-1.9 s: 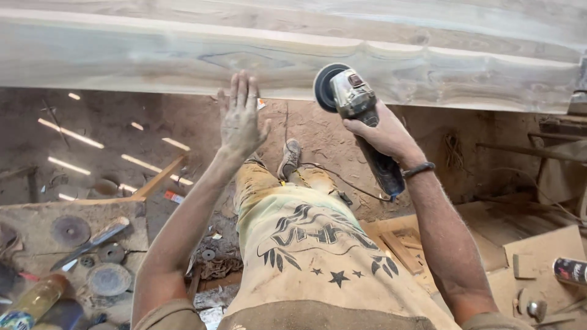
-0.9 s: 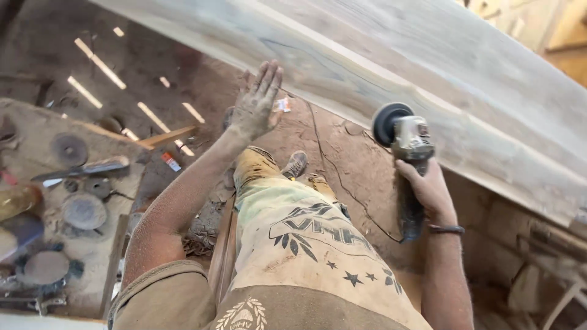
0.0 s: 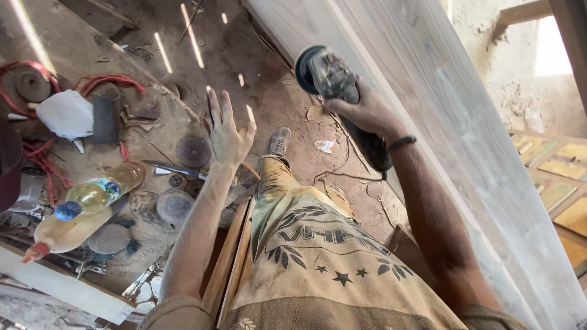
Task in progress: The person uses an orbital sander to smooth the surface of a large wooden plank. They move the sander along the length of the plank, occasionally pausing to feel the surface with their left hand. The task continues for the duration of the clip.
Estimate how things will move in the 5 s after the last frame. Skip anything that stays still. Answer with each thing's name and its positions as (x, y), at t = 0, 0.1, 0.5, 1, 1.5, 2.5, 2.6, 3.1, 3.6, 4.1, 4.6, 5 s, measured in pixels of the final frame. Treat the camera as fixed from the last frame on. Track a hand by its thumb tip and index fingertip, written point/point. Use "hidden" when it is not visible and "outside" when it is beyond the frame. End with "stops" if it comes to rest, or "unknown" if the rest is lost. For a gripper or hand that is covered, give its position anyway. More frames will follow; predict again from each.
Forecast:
black and silver corded disc sander: (343, 99) (334, 78) (312, 39) (404, 174) (464, 281) (373, 165) (362, 152) (365, 164) (441, 286) (377, 171) outside outside
left hand: (251, 122)/(225, 92) (247, 131)/(218, 104) (240, 135)/(208, 112) (315, 118)/(314, 77) (372, 198)/(407, 178) (299, 95)/(302, 53) (290, 89)/(284, 46) (285, 103)/(285, 59) (358, 188)/(386, 166) (293, 83)/(301, 41) (221, 88)/(185, 66) (199, 121)/(164, 111)
right hand: (321, 110)/(337, 90) (314, 81)/(321, 67) (293, 40)/(302, 26) (393, 178)/(396, 157) (452, 273)/(454, 271) (360, 171)/(374, 155) (351, 158)/(366, 137) (351, 167)/(371, 145) (443, 278)/(439, 276) (366, 175)/(377, 154) outside outside

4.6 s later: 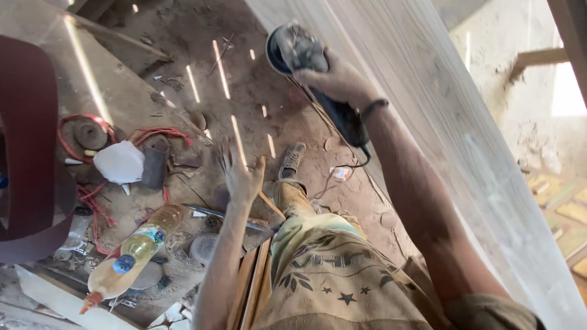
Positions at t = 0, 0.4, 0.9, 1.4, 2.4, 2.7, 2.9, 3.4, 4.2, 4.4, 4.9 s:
black and silver corded disc sander: (315, 75) outside (325, 50) (432, 214) outside (474, 312) (438, 271) outside outside (467, 312) outside
left hand: (265, 157)/(232, 134) (243, 187)/(212, 175) (253, 167)/(224, 147) (349, 167)/(342, 144) (431, 274)/(455, 259) (388, 210)/(416, 184) (371, 191)/(393, 150) (419, 277)/(449, 251) (410, 257)/(439, 229) (401, 242)/(425, 209) (445, 315)/(479, 296)
right hand: (298, 76)/(306, 58) outside (301, 48)/(311, 45) (413, 213)/(425, 192) outside (474, 298)/(453, 292) (434, 273)/(445, 253) outside outside/(482, 321) (471, 318)/(469, 291) outside

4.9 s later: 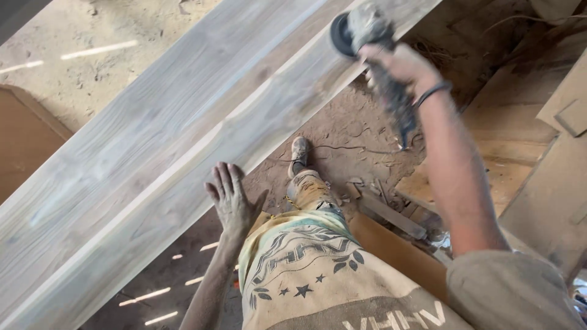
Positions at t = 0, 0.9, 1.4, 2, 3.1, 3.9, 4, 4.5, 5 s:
black and silver corded disc sander: (380, 62) (296, 153) (384, 76) (388, 77) (459, 35) (372, 121) (405, 95) (503, 15) (433, 82)
left hand: (267, 193)/(231, 165) (221, 221)/(185, 190) (277, 183)/(242, 161) (309, 161)/(287, 130) (348, 129)/(339, 91) (290, 174)/(261, 149) (315, 157)/(296, 124) (391, 93)/(396, 56) (333, 140)/(331, 110)
right hand: (361, 51)/(368, 67) (277, 175)/(289, 146) (365, 90)/(372, 86) (368, 81)/(376, 95) (446, 29)/(441, 45) (369, 139)/(361, 104) (397, 119)/(398, 98) (489, 10)/(489, 8) (415, 89)/(422, 86)

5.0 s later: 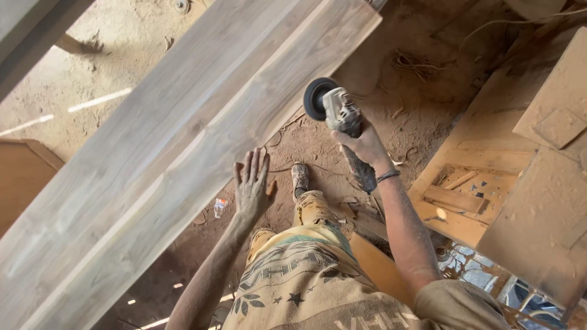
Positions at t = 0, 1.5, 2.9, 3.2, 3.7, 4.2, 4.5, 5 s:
black and silver corded disc sander: (346, 126) (197, 274) outside outside outside outside outside outside
left hand: (276, 181)/(268, 154) (143, 299)/(95, 321) outside outside outside outside outside outside
right hand: (328, 136)/(338, 131) (189, 288)/(200, 269) outside outside outside outside outside outside

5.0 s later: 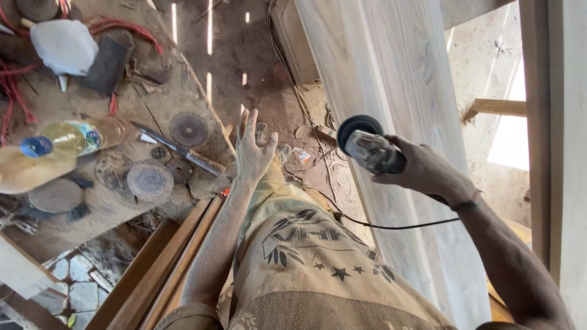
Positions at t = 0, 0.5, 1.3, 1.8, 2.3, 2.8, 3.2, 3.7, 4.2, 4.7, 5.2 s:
black and silver corded disc sander: (382, 154) (355, 74) outside outside (433, 55) (443, 186) (417, 76) outside outside outside outside
left hand: (275, 134)/(256, 109) (266, 106)/(245, 86) outside (257, 4)/outside outside outside outside outside outside outside outside
right hand: (372, 180)/(380, 141) (341, 98)/(351, 59) outside outside (413, 56)/(419, 48) (448, 176)/(433, 182) (412, 66)/(408, 77) outside outside outside outside

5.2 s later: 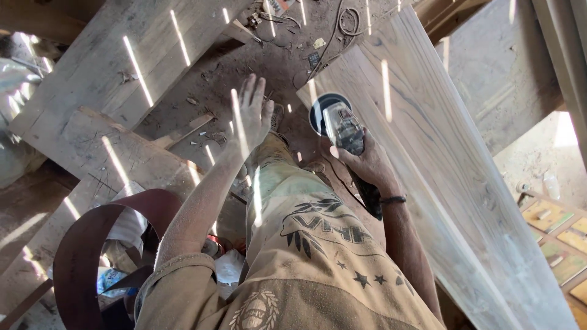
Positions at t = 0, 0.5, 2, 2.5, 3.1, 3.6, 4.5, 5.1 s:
black and silver corded disc sander: (347, 142) (407, 230) (449, 296) (421, 276) (460, 301) (468, 329) outside (433, 282)
left hand: (271, 99)/(263, 77) (324, 157)/(346, 129) (351, 193)/(379, 176) (341, 189)/(372, 176) (365, 210)/(397, 196) (378, 230)/(408, 226) (409, 259)/(441, 254) (372, 210)/(397, 187)
right hand: (329, 150)/(348, 136) (390, 221)/(405, 217) (457, 284)/(446, 284) (425, 267)/(413, 271) (464, 289)/(453, 291) (477, 321)/(466, 318) outside (429, 285)/(435, 271)

